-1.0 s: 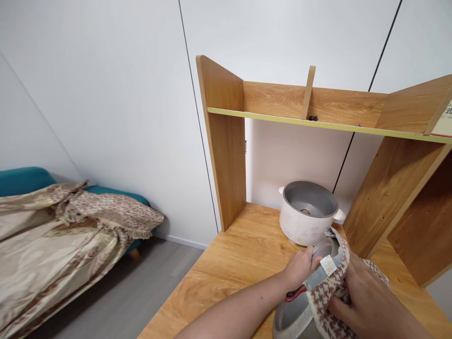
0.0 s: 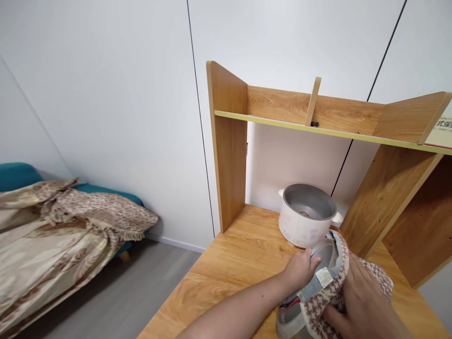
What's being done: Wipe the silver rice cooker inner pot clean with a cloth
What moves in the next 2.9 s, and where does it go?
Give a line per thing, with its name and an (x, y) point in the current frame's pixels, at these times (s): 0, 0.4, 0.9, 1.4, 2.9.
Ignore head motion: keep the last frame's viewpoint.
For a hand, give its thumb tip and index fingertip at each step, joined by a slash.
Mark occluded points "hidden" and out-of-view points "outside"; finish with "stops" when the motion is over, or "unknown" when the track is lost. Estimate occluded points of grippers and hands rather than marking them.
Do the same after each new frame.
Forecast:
brown and white houndstooth cloth: (337, 285) (335, 285) (340, 294) (338, 297) (344, 289)
left hand: (320, 258)/(314, 258) (317, 257)/(310, 254) (321, 264)/(319, 237) (325, 266)/(314, 263) (320, 263)/(314, 256)
right hand: (327, 298)/(328, 250) (329, 300)/(330, 251) (334, 315)/(333, 258) (340, 306)/(323, 256) (331, 302)/(338, 272)

